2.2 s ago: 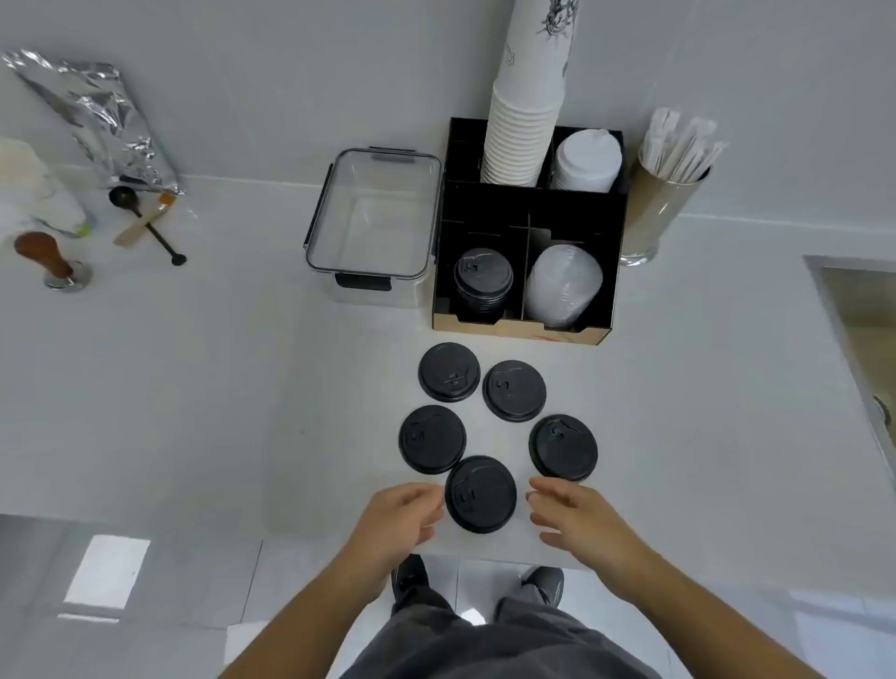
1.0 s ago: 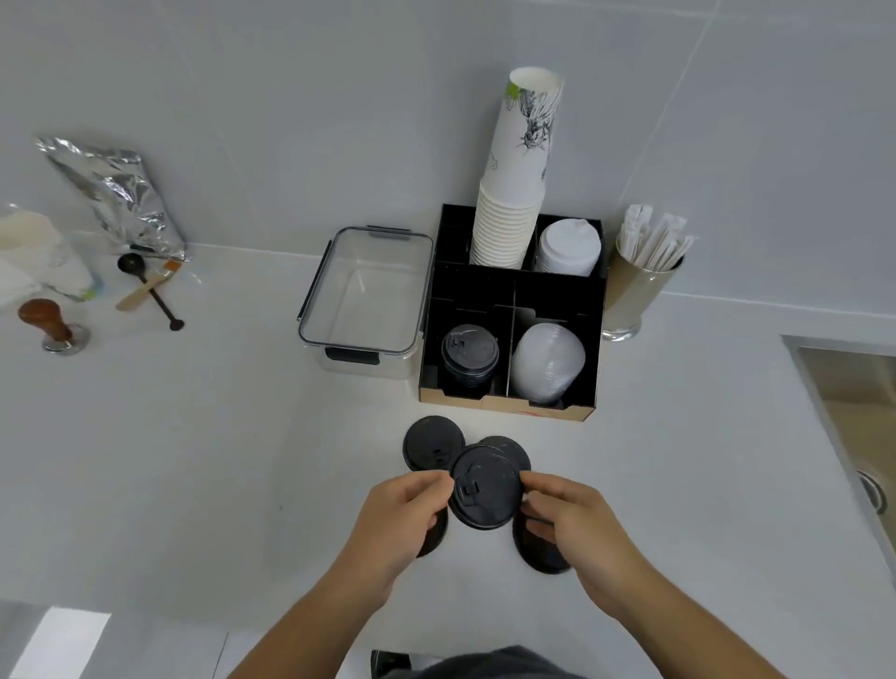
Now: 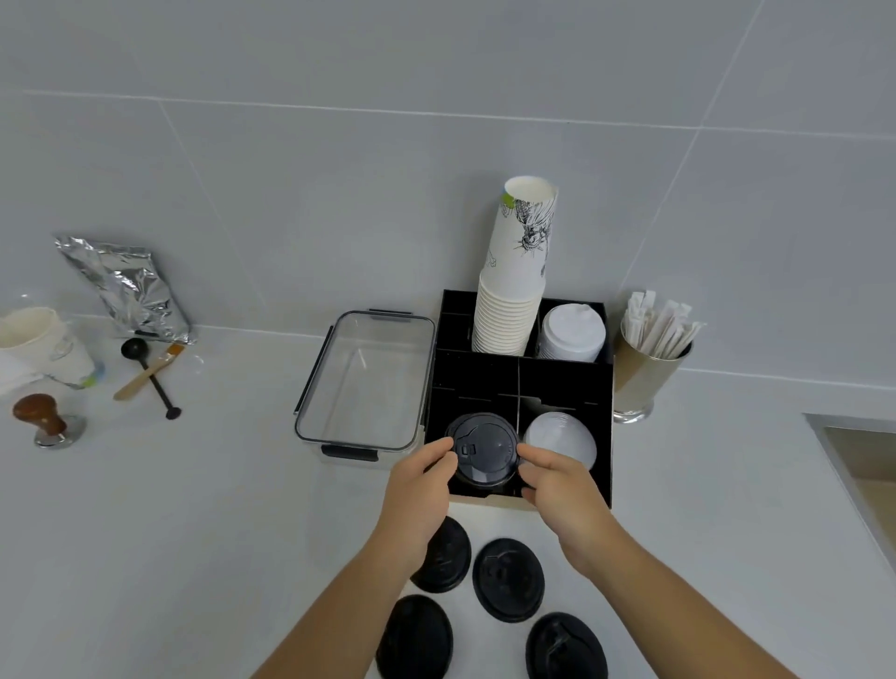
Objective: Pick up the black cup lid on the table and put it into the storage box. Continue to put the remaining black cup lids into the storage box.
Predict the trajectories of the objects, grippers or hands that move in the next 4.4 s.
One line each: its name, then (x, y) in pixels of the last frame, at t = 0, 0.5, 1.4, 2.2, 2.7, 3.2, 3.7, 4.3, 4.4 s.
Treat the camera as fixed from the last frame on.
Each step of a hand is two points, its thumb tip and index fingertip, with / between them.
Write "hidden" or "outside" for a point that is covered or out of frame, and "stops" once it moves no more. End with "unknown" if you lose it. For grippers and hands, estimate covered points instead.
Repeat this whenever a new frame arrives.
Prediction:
black cup lid: (486, 447) (477, 423) (473, 434) stops
black cup lid: (508, 578) (508, 578) (508, 578) (508, 578) (508, 578) (510, 576) (510, 552) (496, 486) (493, 470)
left hand: (456, 454)/(458, 436) (443, 441)/(453, 419) (446, 450)/(446, 429) (462, 503)/(468, 490) (487, 589)/(488, 586) (494, 601)/(484, 608) (485, 568)/(484, 550) (477, 500)/(466, 485) (474, 482)/(462, 467)
right hand: (522, 474)/(512, 448) (511, 452)/(488, 435) (500, 432)/(501, 455) (527, 483)/(513, 484) (529, 567)/(531, 539) (533, 564)/(526, 564) (533, 546)/(532, 535) (521, 483)/(515, 471) (518, 462)/(511, 448)

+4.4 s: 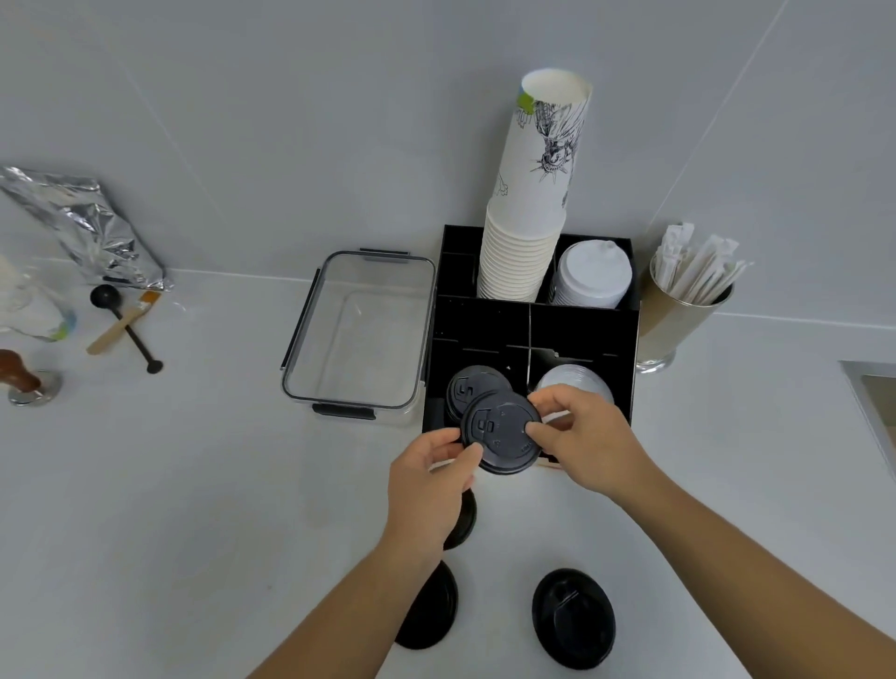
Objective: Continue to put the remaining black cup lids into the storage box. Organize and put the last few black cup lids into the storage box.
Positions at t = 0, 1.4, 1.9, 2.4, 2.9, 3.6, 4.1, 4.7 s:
black cup lid: (501, 431) (475, 388) (472, 389) (469, 390) stops
black cup lid: (463, 519) (463, 519) (463, 519) (463, 519) (463, 519) (433, 509) (434, 507) (432, 499)
left hand: (480, 445)/(467, 429) (465, 409)/(455, 394) (462, 413)/(450, 396) (456, 418)/(465, 405) (404, 452)/(410, 452) (412, 509)/(415, 507) (414, 510)/(412, 499) (418, 497)/(410, 471)
right hand: (529, 423)/(521, 407) (506, 375)/(518, 395) (508, 378)/(500, 394) (501, 381)/(513, 402) (496, 428)/(486, 412) (482, 503)/(472, 507) (485, 508)/(479, 516) (474, 479)/(474, 484)

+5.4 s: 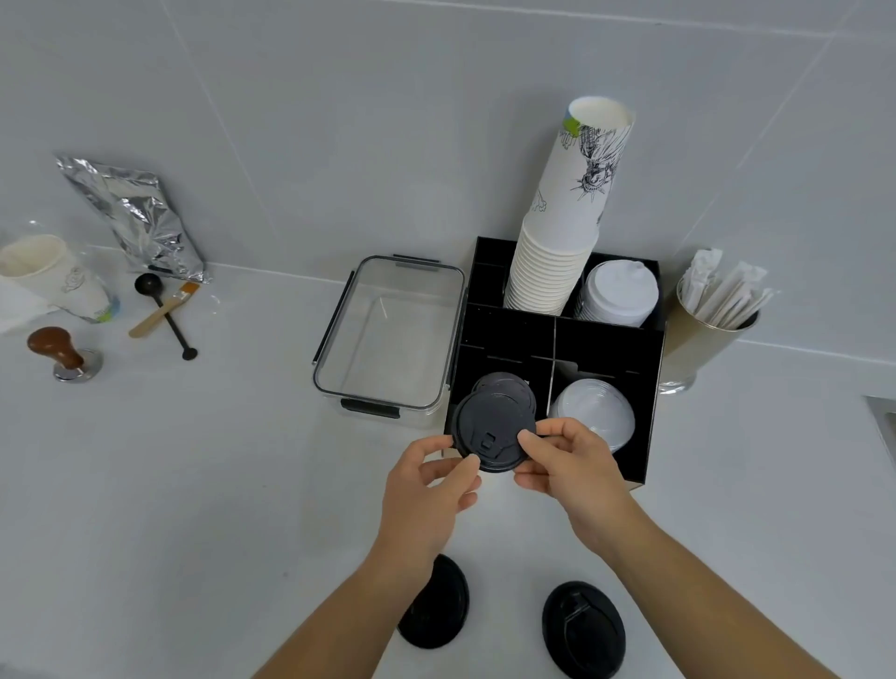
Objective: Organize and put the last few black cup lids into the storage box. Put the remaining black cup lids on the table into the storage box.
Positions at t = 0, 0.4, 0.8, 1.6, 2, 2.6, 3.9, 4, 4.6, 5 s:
black cup lid: (493, 430) (498, 416) (508, 407) (511, 386) (510, 386) (506, 394) (503, 401) stops
left hand: (473, 456)/(458, 437) (481, 440)/(462, 414) (481, 419)/(473, 392) (481, 384)/(480, 370) (479, 392)/(487, 382) (472, 395)/(474, 370) (405, 498)/(413, 489) (395, 522)/(402, 518) (391, 619)/(392, 602) (383, 626)/(411, 612)
right hand: (519, 433)/(524, 430) (519, 433)/(527, 434) (537, 402)/(536, 389) (540, 394)/(541, 382) (536, 402)/(518, 400) (532, 402)/(524, 422) (560, 470)/(546, 468) (550, 494)/(538, 494) (479, 579)/(473, 585) (456, 599)/(471, 621)

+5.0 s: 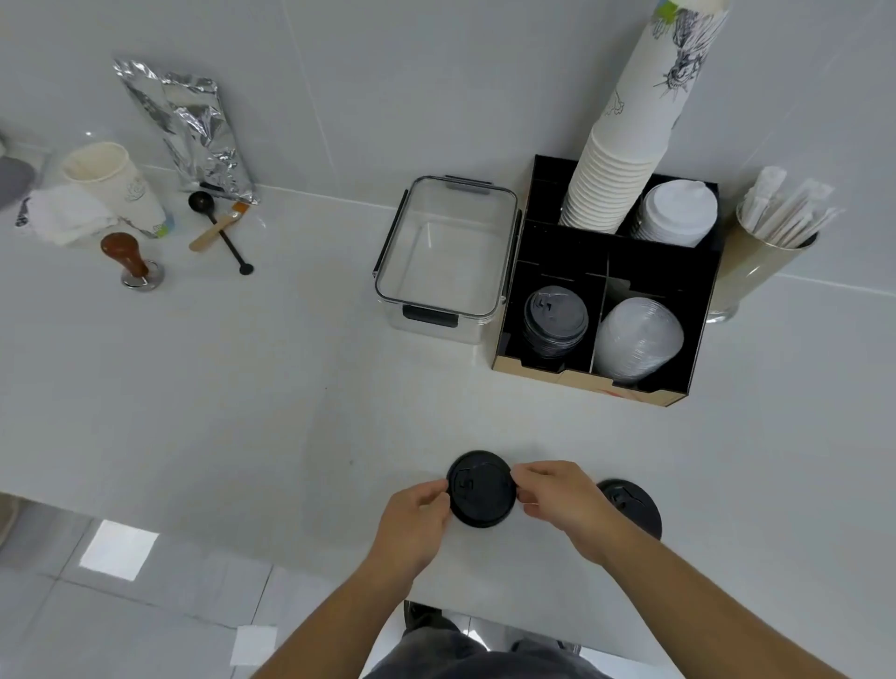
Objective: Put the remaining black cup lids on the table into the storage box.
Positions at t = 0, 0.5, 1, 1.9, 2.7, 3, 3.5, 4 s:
black cup lid: (480, 489) (486, 477) (518, 425) (565, 312) (555, 314) stops
left hand: (446, 500)/(472, 489) (451, 487)/(462, 463) (484, 433)/(508, 405) (538, 331)/(534, 306) (535, 341)/(523, 305) (537, 345)/(522, 307) (540, 339)/(529, 306) (534, 344)/(530, 331)
right hand: (514, 479)/(523, 502) (525, 465)/(512, 478) (567, 414)/(548, 412) (609, 302)/(593, 301) (593, 296)/(589, 319) (598, 294)/(589, 325) (600, 288)/(592, 325) (646, 286)/(621, 294)

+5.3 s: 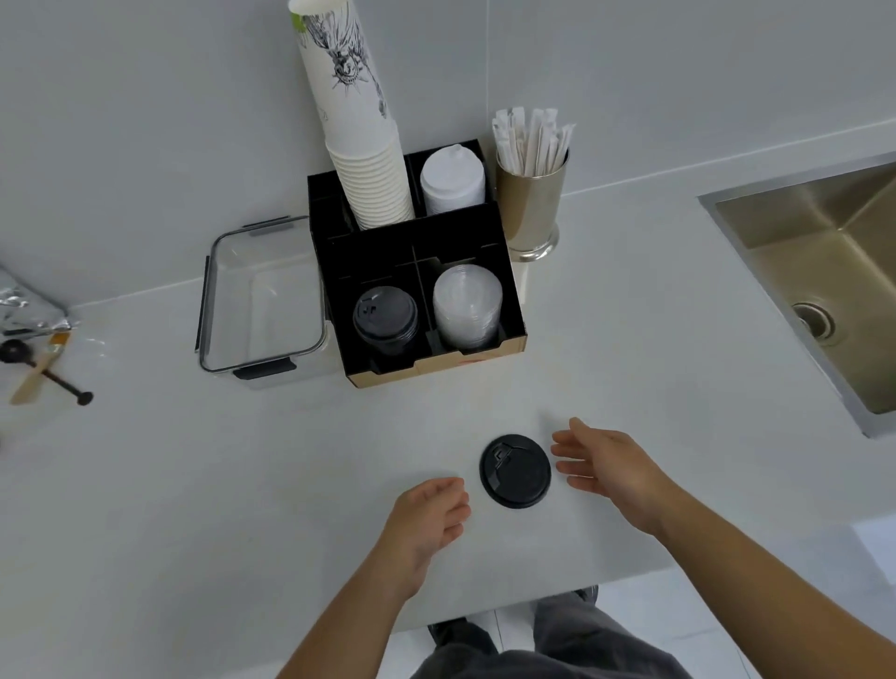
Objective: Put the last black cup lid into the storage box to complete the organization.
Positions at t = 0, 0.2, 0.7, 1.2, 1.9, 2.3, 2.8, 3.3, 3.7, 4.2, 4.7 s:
black cup lid: (515, 470) (515, 470) (507, 475) (497, 468) (459, 404) (430, 360) (404, 323) (398, 315) (396, 318) stops
left hand: (465, 487)/(469, 490) (471, 489)/(473, 488) (482, 487)/(484, 487) (474, 485)/(468, 469) (435, 428)/(419, 405) (394, 376)/(386, 367) (372, 334)/(358, 329) (373, 324)/(361, 322) (372, 326)/(361, 326) (369, 332)/(360, 330) (370, 332)/(355, 322)
right hand: (573, 421)/(553, 442) (562, 430)/(550, 449) (544, 461)/(545, 481) (525, 466)/(530, 461) (479, 403)/(483, 390) (443, 352)/(443, 336) (408, 300)/(404, 288) (405, 289)/(390, 288) (404, 293)/(389, 291) (398, 297)/(388, 290) (398, 300)/(384, 285)

